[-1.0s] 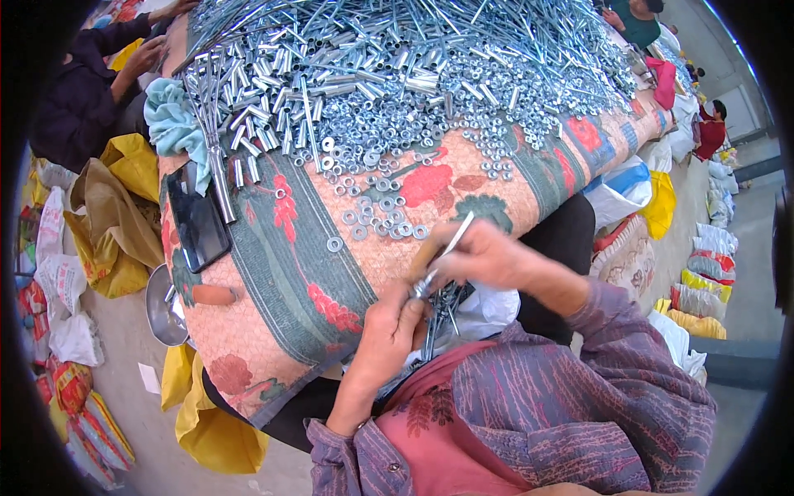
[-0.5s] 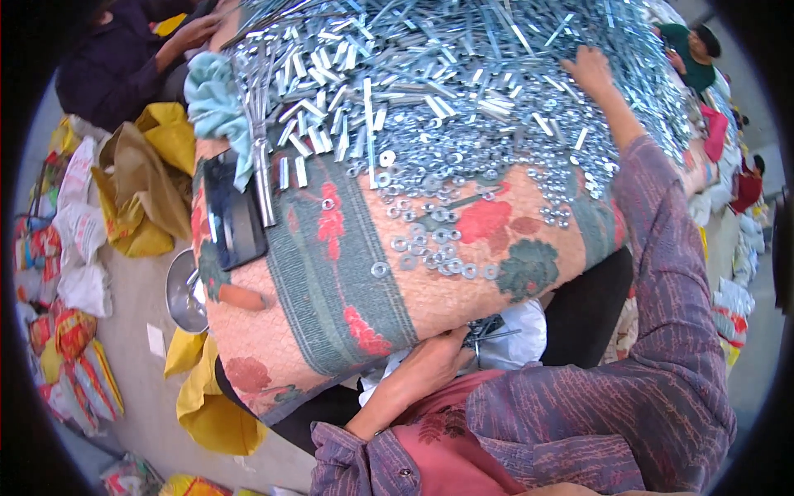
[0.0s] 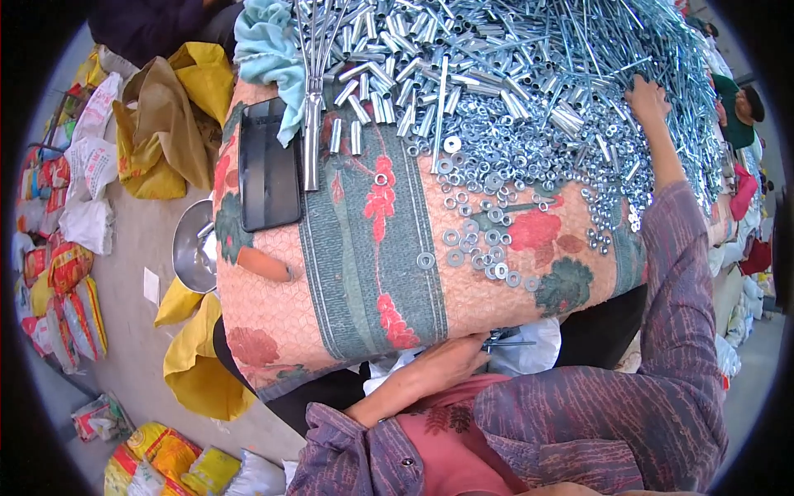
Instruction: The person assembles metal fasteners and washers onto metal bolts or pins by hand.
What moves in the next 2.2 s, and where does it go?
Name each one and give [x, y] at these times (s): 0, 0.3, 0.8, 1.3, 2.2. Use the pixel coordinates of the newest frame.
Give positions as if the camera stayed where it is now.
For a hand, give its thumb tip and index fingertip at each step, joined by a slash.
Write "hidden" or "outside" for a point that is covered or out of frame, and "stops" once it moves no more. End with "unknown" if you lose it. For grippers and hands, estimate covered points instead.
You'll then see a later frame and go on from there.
long metal bolt: hidden hidden [643, 90] [638, 86] [411, 137]
small bunch of metal sleeves: [346, 136] [346, 136] [346, 136] [366, 152] [405, 185]
left hand: [488, 356]/[491, 333] [491, 356]/[493, 336] [501, 310]/[502, 290] [416, 117]/[400, 95] [429, 206]/[418, 168]
right hand: [629, 95]/[635, 80] [631, 93]/[633, 77] [632, 97]/[639, 93] [620, 88]/[629, 95] [526, 8]/[536, 19]

